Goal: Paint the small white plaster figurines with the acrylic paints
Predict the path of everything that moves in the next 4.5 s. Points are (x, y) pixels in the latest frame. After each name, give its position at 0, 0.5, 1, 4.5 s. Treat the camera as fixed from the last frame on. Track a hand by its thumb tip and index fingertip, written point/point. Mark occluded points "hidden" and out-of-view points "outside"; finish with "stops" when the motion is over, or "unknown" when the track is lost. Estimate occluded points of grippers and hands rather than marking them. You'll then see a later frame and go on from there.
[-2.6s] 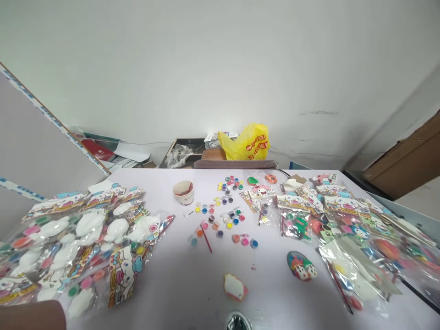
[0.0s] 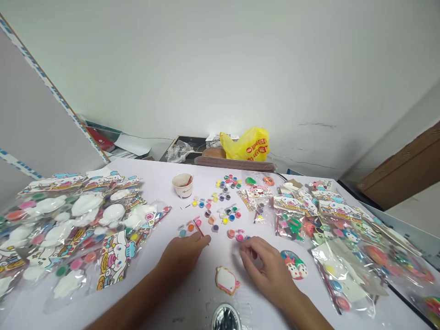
thin red paintbrush: (201, 232) (224, 235) (231, 236) (320, 214)
left hand: (193, 246)/(203, 247) (225, 254)/(232, 257) (227, 252)/(239, 249) (209, 239)/(211, 231)
right hand: (244, 253)/(242, 257) (235, 255)/(235, 266) (239, 249)/(243, 267) (315, 225)/(300, 227)

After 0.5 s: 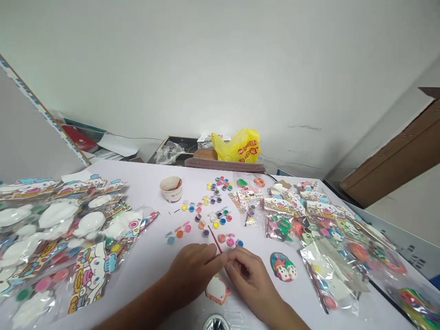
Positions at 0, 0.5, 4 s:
thin red paintbrush: (215, 240) (222, 241) (309, 217)
left hand: (215, 261)/(223, 264) (218, 259)/(230, 255) (198, 246)/(201, 237)
right hand: (226, 262)/(226, 274) (230, 255)/(234, 273) (304, 229)/(290, 231)

